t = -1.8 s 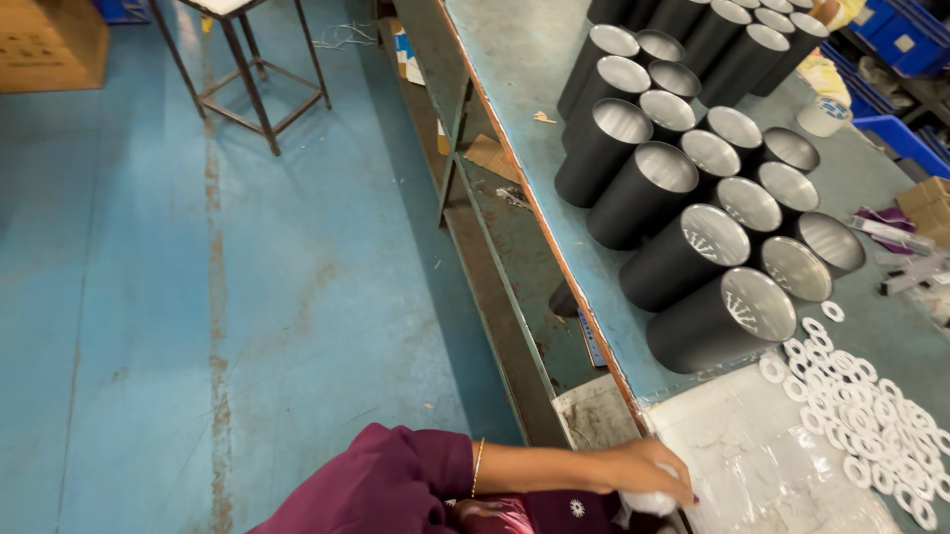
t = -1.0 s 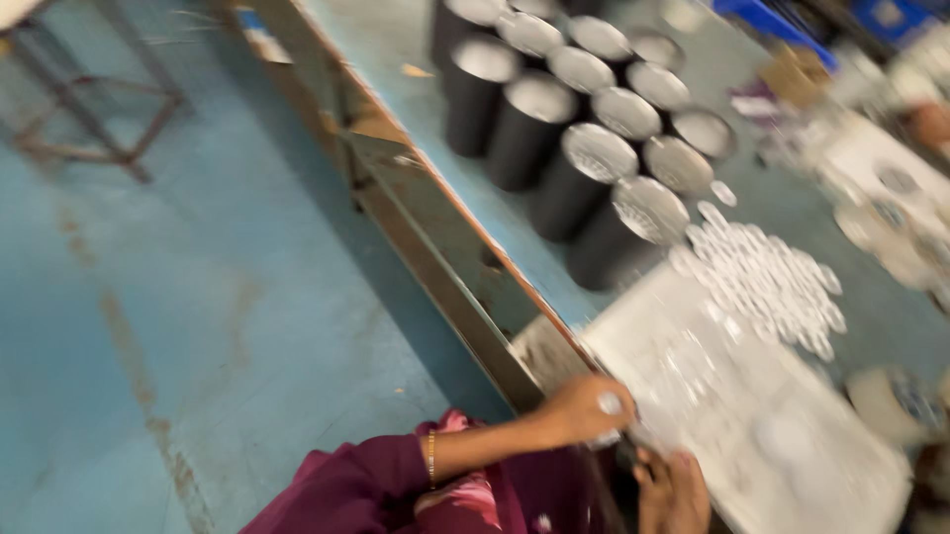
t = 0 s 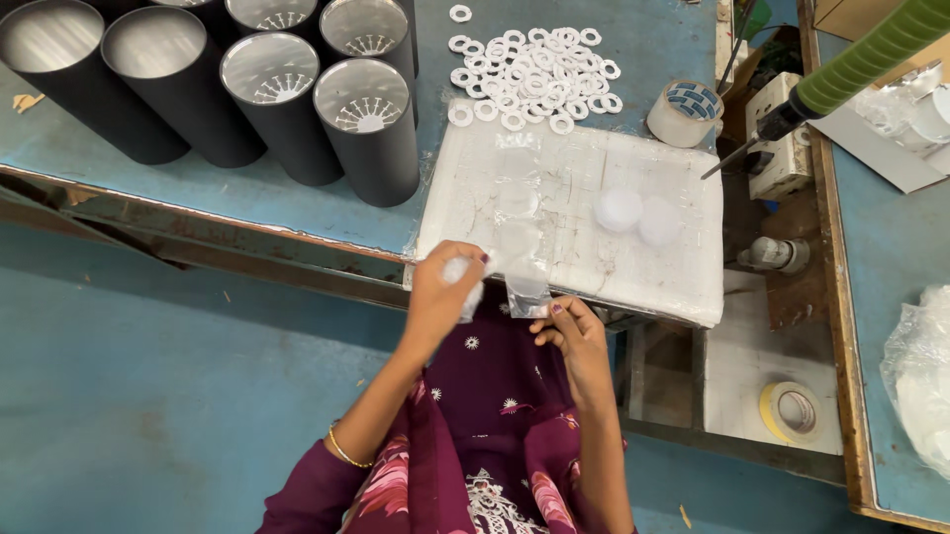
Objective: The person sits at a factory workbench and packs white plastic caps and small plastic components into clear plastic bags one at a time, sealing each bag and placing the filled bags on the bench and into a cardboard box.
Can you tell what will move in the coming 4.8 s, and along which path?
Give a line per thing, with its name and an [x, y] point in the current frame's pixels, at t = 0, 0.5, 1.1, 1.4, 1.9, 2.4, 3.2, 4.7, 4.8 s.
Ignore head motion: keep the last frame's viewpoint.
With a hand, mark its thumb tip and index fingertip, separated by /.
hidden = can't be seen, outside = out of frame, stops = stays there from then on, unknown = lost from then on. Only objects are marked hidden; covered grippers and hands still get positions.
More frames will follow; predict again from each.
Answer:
crumpled ball of clear plastic: [462, 282] [463, 307] [452, 303] [466, 316] [461, 304] [474, 331] [467, 294] [478, 317] [481, 312]
clear plastic strip of packed discs: [521, 225] [522, 224] [511, 242] [511, 251] [514, 257] [516, 252] [519, 237] [530, 224] [534, 221]
left hand: [482, 264]/[483, 262] [483, 290]/[486, 289] [477, 289]/[476, 284] [489, 298]/[493, 299] [486, 294]/[478, 281] [492, 305]/[505, 299] [477, 267]/[487, 258] [508, 292]/[510, 301] [512, 289]/[515, 297]
right hand: [556, 305]/[544, 313] [554, 298]/[544, 288] [522, 285]/[516, 275] [528, 294]/[514, 294] [530, 298]/[523, 295] [517, 301]/[512, 298] [522, 306]/[525, 328] [538, 300]/[530, 311] [546, 300]/[539, 312]

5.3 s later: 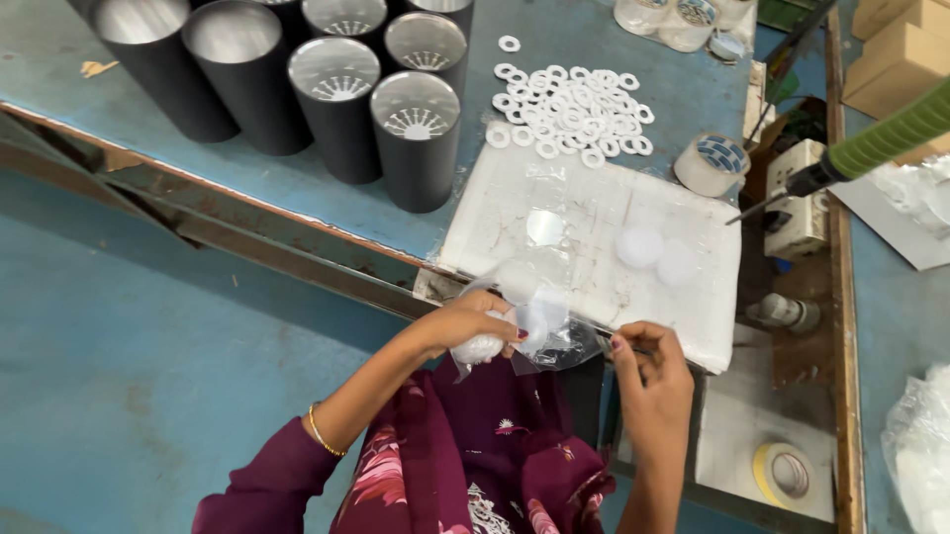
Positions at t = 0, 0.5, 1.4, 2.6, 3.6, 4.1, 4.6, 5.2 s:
crumpled ball of clear plastic: [479, 343] [506, 380] [487, 400] [472, 385] [464, 357] [498, 379] [494, 377] [511, 385]
small clear plastic wrapper: [564, 344] [552, 345] [540, 383] [519, 390] [528, 399] [523, 408] [532, 394] [530, 397]
left hand: [521, 335]/[520, 340] [541, 386]/[537, 380] [519, 405]/[514, 408] [497, 382]/[493, 391] [504, 350]/[491, 371] [535, 384]/[523, 393] [525, 377]/[511, 386] [539, 403]/[525, 396]
right hand: [612, 344]/[615, 334] [559, 366]/[575, 349] [556, 383]/[561, 371] [626, 387]/[616, 383] [558, 386]/[567, 385] [540, 392]/[539, 394] [545, 399]/[558, 400] [542, 396]/[534, 385]

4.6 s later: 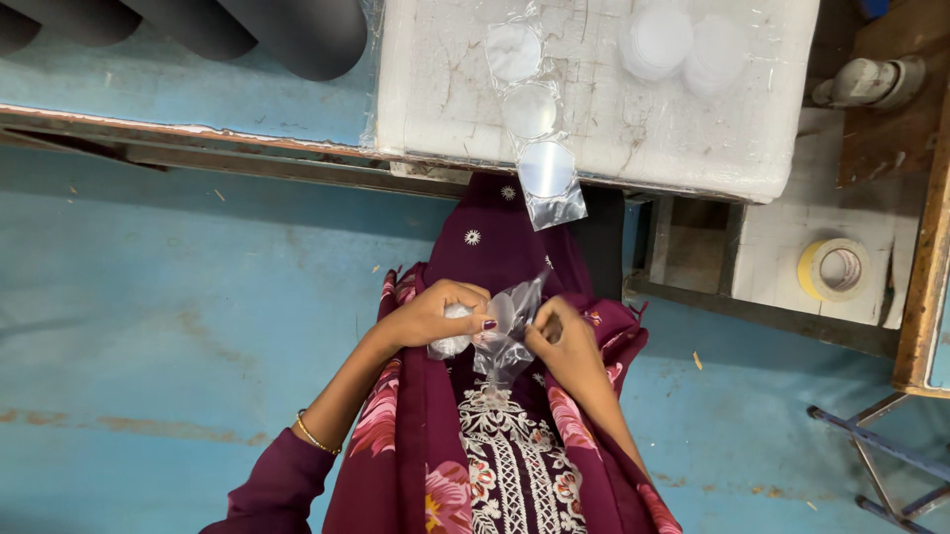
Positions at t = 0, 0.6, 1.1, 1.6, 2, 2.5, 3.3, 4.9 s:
crumpled ball of clear plastic: [451, 332] [470, 345] [467, 337] [431, 326] [439, 351] [418, 333] [433, 339] [421, 251]
small clear plastic wrapper: [506, 332] [498, 349] [506, 355] [476, 346] [476, 369] [472, 328] [479, 330] [448, 233]
left hand: [489, 325]/[477, 334] [506, 361]/[490, 352] [503, 332]/[487, 334] [449, 295]/[444, 310] [459, 322]/[444, 332] [422, 299]/[419, 312] [429, 303]/[429, 316] [419, 213]/[415, 240]
right hand: [528, 326]/[542, 325] [514, 344]/[507, 323] [509, 330]/[512, 310] [590, 320]/[589, 294] [531, 304]/[527, 313] [534, 307]/[543, 317] [538, 313]/[526, 318] [469, 215]/[470, 191]

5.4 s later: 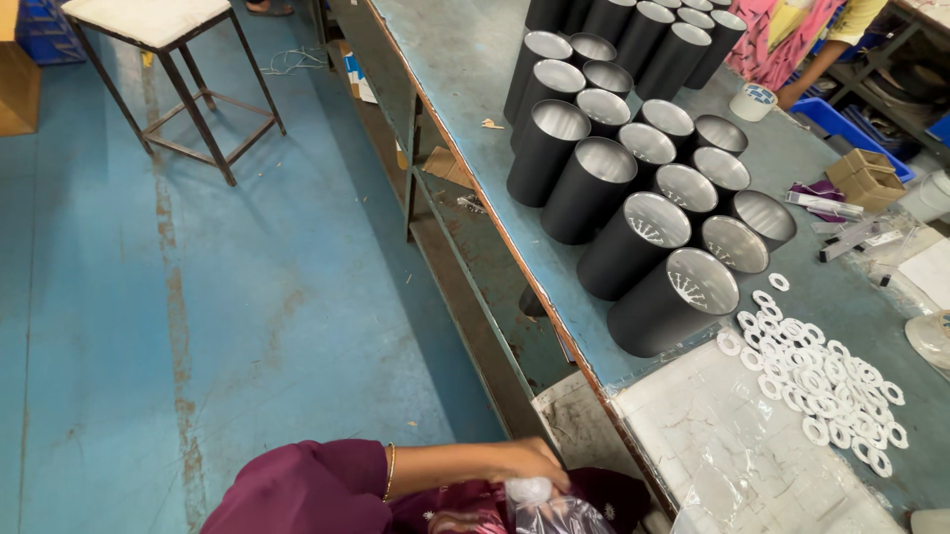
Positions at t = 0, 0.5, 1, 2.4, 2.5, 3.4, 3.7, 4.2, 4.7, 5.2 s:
crumpled ball of clear plastic: [528, 488] outside outside outside outside outside outside outside outside outside
small clear plastic wrapper: [561, 518] outside outside outside outside outside outside outside hidden hidden
left hand: [572, 489]/[563, 498] outside outside outside outside outside outside [544, 524]/outside [575, 532]/outside [588, 523]/[632, 520]

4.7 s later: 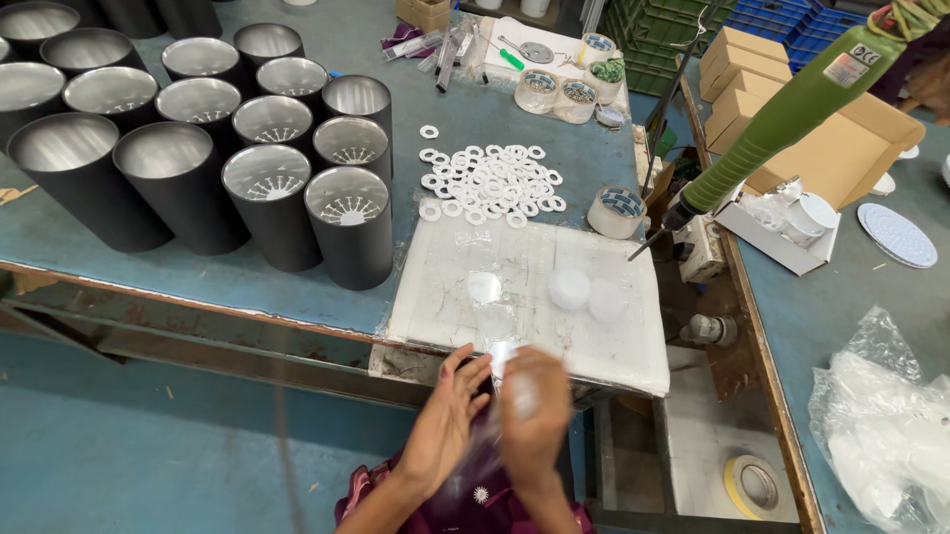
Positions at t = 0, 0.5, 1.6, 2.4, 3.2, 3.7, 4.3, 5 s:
crumpled ball of clear plastic: [522, 395] [465, 421] [476, 420] [493, 423] [419, 391] [456, 393] [466, 366] [482, 407]
clear plastic strip of packed discs: [491, 311] [491, 311] [491, 311] [491, 311] [499, 285] [502, 304] [507, 306] [506, 326]
left hand: [441, 374]/[469, 353] [439, 361]/[466, 331] [455, 376]/[512, 377] [491, 380]/[515, 372] [433, 363]/[433, 377] [477, 362]/[474, 378] [490, 350]/[495, 344] [510, 354]/[524, 379]
right hand: [504, 383]/[509, 374] [464, 401]/[463, 396] [448, 397]/[459, 396] [519, 378]/[529, 352] [509, 352]/[509, 327] [543, 389]/[547, 363] [551, 381]/[541, 380] [513, 400]/[524, 398]

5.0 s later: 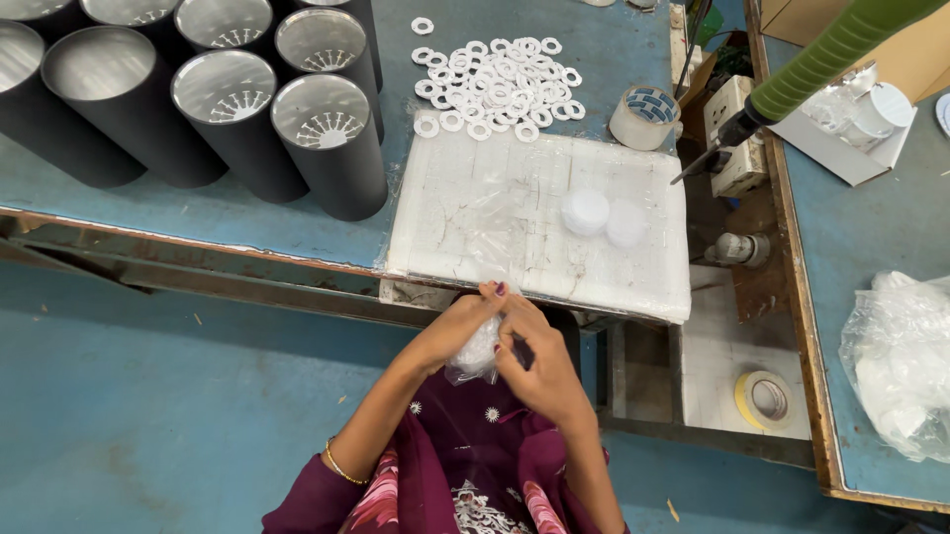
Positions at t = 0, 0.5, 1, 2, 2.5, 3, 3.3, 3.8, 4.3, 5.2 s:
crumpled ball of clear plastic: [473, 347] [451, 371] [431, 343] [455, 343] [475, 349] [482, 365] [485, 366] [482, 378] stops
clear plastic strip of packed discs: [494, 264] [486, 305] [489, 298] [493, 309] [504, 335] [513, 358] [517, 358] [512, 373] [510, 375] [518, 369]
left hand: [501, 292]/[519, 316] [480, 332]/[495, 343] [451, 302]/[451, 322] [478, 316]/[484, 316] [499, 331]/[500, 332] [506, 348]/[511, 351] [508, 349]/[513, 352] [509, 360]/[511, 361] stops
right hand: [502, 344]/[513, 341] [508, 310]/[512, 297] [510, 306]/[512, 295] [511, 323]/[515, 310] [508, 335]/[505, 321] [515, 357]/[512, 334] [524, 354]/[516, 337] [519, 362]/[504, 342] [514, 376]/[505, 341] [529, 398]/[522, 351]

